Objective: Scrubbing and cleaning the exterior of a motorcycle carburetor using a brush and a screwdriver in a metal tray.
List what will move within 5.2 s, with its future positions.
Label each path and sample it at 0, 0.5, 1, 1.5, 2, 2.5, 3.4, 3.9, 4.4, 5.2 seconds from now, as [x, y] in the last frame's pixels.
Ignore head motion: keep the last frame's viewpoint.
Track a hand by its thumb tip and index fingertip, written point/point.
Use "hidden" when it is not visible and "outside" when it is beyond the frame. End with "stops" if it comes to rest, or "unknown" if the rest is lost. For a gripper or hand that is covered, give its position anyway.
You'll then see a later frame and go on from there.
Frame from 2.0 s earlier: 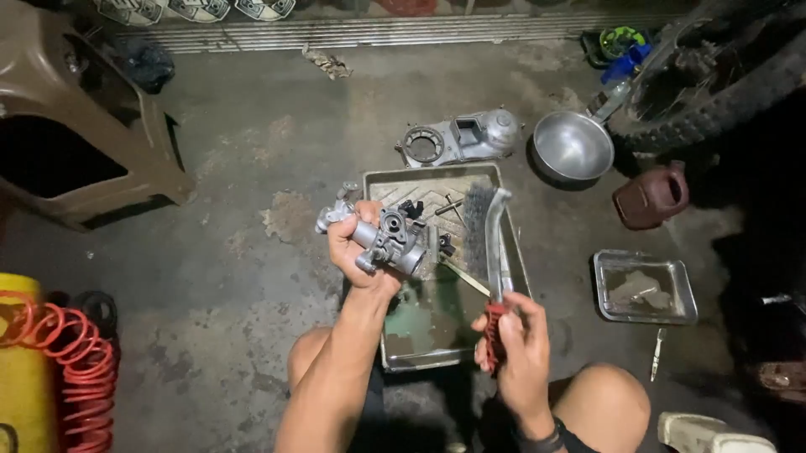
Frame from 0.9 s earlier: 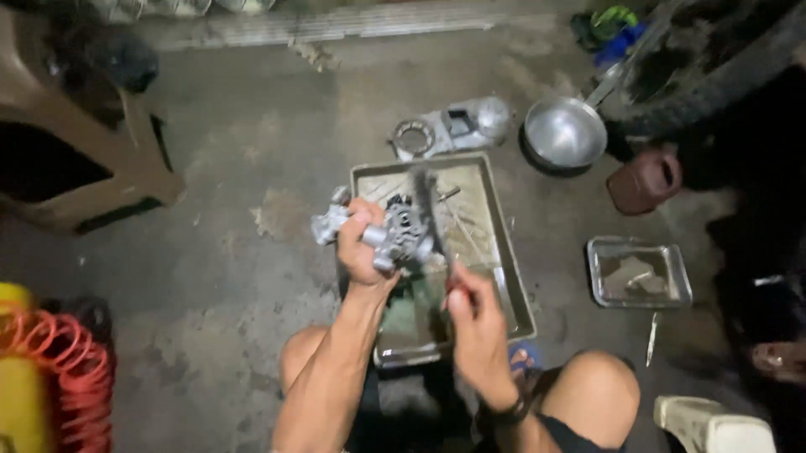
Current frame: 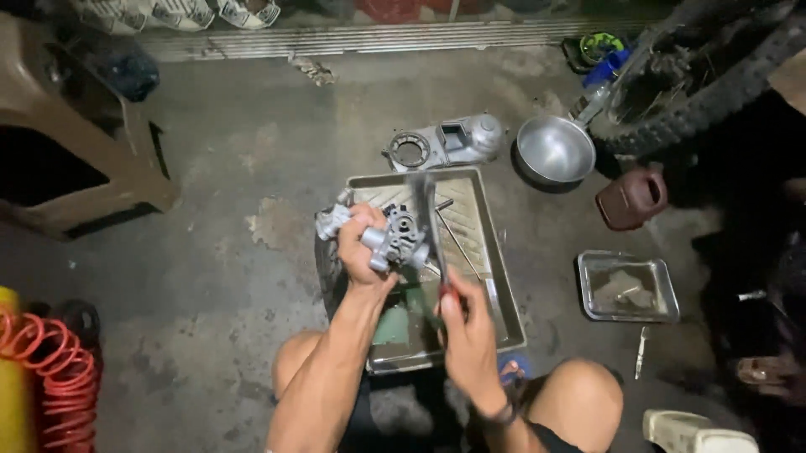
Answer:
silver carburetor body: [380, 237] [373, 243] [373, 252] [409, 265] [416, 251] [404, 261] [426, 263] [462, 261] [433, 257] [380, 233]
wire brush with red handle: [437, 254] [517, 231] [515, 248] [513, 244] [543, 242] [537, 273] [511, 239] [551, 202] [469, 184] [477, 208]
left hand: [364, 218]/[364, 226] [350, 223]/[356, 234] [353, 230]/[358, 236] [412, 243]/[440, 225] [421, 236]/[426, 232] [412, 239]/[405, 245] [420, 254]/[410, 210] [484, 288]/[452, 212] [435, 235]/[434, 213] [362, 203]/[355, 203]
right hand: [449, 298]/[450, 274] [519, 279]/[519, 255] [502, 291]/[515, 268] [459, 281]/[478, 275] [485, 280]/[487, 276] [512, 269]/[507, 264] [471, 267]/[485, 265] [507, 223]/[512, 222] [451, 210]/[464, 207] [490, 225]/[493, 203]

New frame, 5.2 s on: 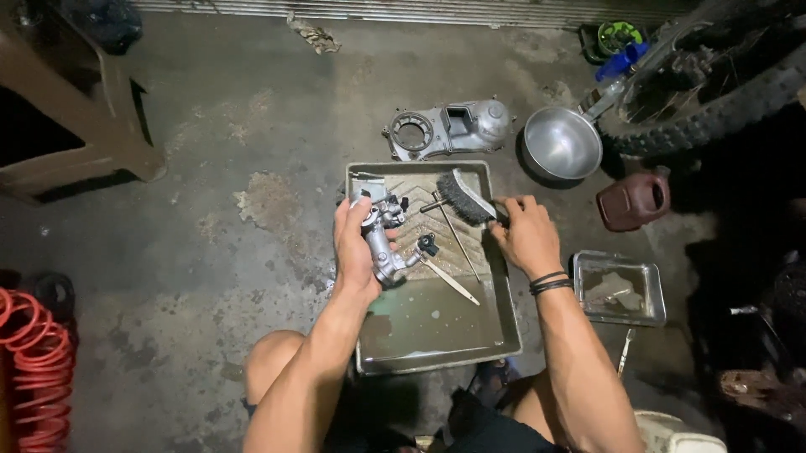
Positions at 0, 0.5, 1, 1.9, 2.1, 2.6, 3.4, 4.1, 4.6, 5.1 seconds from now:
silver carburetor body: [382, 233] [397, 240] [395, 242] [411, 253] [425, 271] [424, 258] [423, 264] stops
T-handle socket wrench: [455, 234] [455, 234] [455, 271] [507, 249] [499, 240] [482, 246] [472, 244] [476, 250] [468, 243] [477, 249]
left hand: [365, 201]/[356, 197] [377, 205]/[379, 202] [376, 208]/[378, 203] [407, 223]/[404, 212] [427, 242]/[433, 229] [430, 252]/[432, 223] [429, 256]/[434, 231] stops
right hand: [497, 228]/[502, 205] [457, 247]/[468, 241] [462, 261]/[461, 267] [495, 270]/[470, 273] [486, 296]/[496, 292] [480, 295]/[480, 300] [476, 301]/[479, 309] [480, 300]/[481, 300] stops

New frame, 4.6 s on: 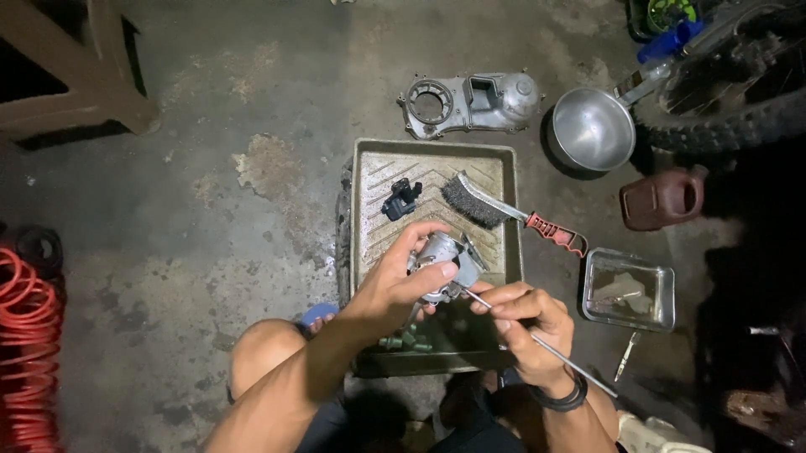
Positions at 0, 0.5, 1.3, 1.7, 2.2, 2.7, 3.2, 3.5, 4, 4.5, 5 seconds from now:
silver carburetor body: [438, 277] [440, 277] [441, 275] [441, 275] [441, 272] [442, 271] [440, 271] [441, 271] [439, 268] [432, 270] [358, 233]
T-handle socket wrench: [542, 344] [549, 354] [552, 353] [552, 352] [559, 357] [561, 356] [564, 356] [564, 359] [564, 356] [549, 350] [438, 189]
left hand: [447, 268]/[451, 233] [448, 271]/[452, 233] [450, 274]/[452, 232] [452, 271]/[450, 231] [452, 273]/[451, 230] [452, 274]/[450, 230] [452, 271]/[449, 227] [451, 272]/[450, 233] [451, 269]/[449, 226] [443, 256]/[439, 220] [343, 194]/[343, 178]
right hand: [501, 320]/[497, 316] [503, 327]/[497, 322] [500, 323]/[497, 321] [489, 315]/[486, 324] [490, 319]/[493, 324] [499, 314]/[494, 320] [487, 315]/[489, 320] [491, 313]/[490, 320] [489, 316]/[483, 317] [480, 313]/[474, 312] [478, 201]/[488, 198]

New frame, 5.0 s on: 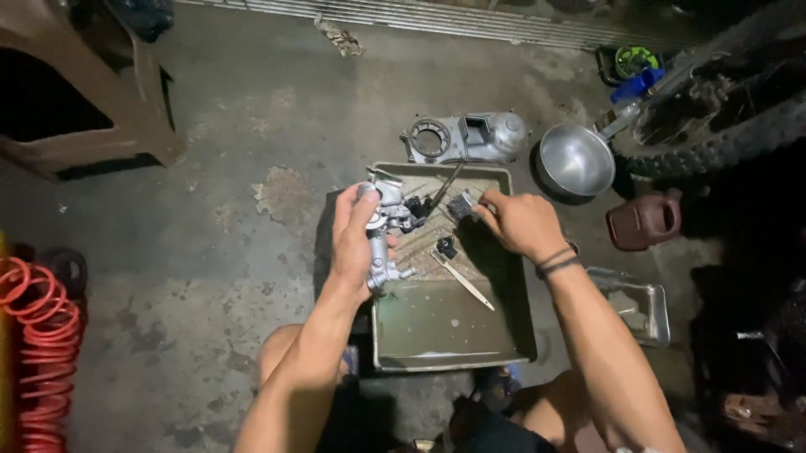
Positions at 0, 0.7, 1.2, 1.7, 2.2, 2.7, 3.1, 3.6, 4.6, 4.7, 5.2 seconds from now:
silver carburetor body: [384, 230] [429, 252] [432, 298] [435, 302] [438, 304] [437, 303] [439, 304] [442, 301] [422, 291] [425, 297] [429, 301]
T-handle socket wrench: [451, 191] [459, 246] stops
white toothbrush: [465, 282] [455, 271] [482, 324] [475, 316] [476, 316] [477, 316] [482, 295] [477, 283] [473, 319] [482, 305] [465, 302]
left hand: [374, 195]/[371, 187] [435, 223]/[425, 212] [452, 286]/[425, 260] [444, 284]/[426, 268] [454, 294]/[434, 269] [449, 284]/[430, 264] [454, 285]/[435, 268] [460, 293]/[433, 268] [416, 256]/[413, 250] [420, 258]/[411, 260] [425, 263]/[425, 262]
right hand: [481, 208]/[489, 207] [472, 280]/[474, 280] [494, 325]/[497, 325] [483, 321]/[473, 314] [480, 319]/[479, 318] [482, 317]/[482, 313] [488, 301]/[488, 303] [487, 294]/[486, 289] [484, 324]/[490, 324] [491, 310]/[495, 306] [472, 309]/[479, 312]

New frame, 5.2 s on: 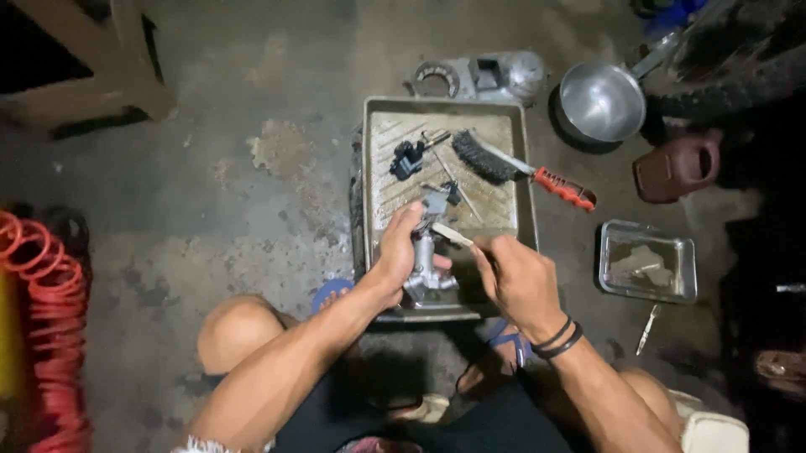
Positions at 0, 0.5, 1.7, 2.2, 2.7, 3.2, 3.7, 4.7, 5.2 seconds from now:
silver carburetor body: [427, 245] [425, 242] [439, 235] [432, 230] [442, 235] [440, 238] [443, 242] [437, 236] [445, 245]
white toothbrush: [463, 240] [461, 248] [467, 281] [476, 270] [463, 282] [468, 274] [464, 273] [456, 278] [460, 281]
left hand: [420, 202]/[423, 205] [411, 200]/[414, 200] [412, 195]/[450, 178] [403, 197]/[438, 166] [421, 206]/[447, 173] [424, 209]/[440, 181] [414, 210]/[433, 182] [421, 212]/[437, 182] [430, 217]/[452, 192]
right hand: [474, 251]/[481, 255] [474, 257]/[480, 257] [479, 282]/[479, 282] [490, 271]/[490, 272] [479, 282]/[482, 282] [487, 277]/[489, 277] [481, 273]/[481, 275] [474, 280]/[479, 282] [470, 282]/[479, 279]

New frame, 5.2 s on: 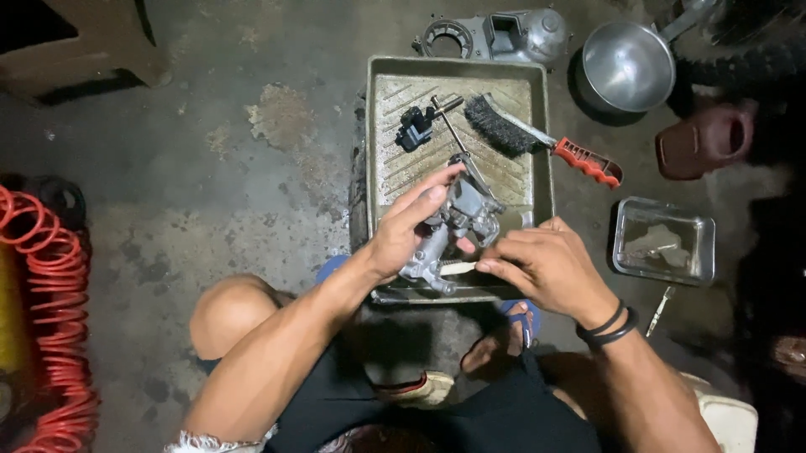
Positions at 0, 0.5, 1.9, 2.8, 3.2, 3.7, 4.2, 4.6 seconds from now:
silver carburetor body: [453, 226] [442, 207] [439, 202] [388, 164] [412, 150] [418, 146] [490, 190] [497, 226]
wire brush with red handle: [543, 138] [543, 138] [543, 138] [543, 138] [548, 145] [565, 124] [680, 95] [596, 95]
white toothbrush: [470, 267] [462, 243] [449, 254] [478, 170] [478, 170] [478, 170] hidden hidden
left hand: [438, 195]/[463, 168] [435, 175]/[434, 149] [442, 184]/[429, 144] [339, 128]/[370, 129] [386, 118]/[374, 108] [384, 126]/[385, 123] [448, 149]/[497, 146] [505, 233]/[510, 195]
right hand: [480, 267]/[489, 263] [484, 252]/[492, 248] [464, 261]/[472, 256] [548, 177]/[565, 140] [562, 162]/[584, 154] [508, 178]/[530, 187] [552, 160]/[575, 162] [525, 180]/[553, 161]

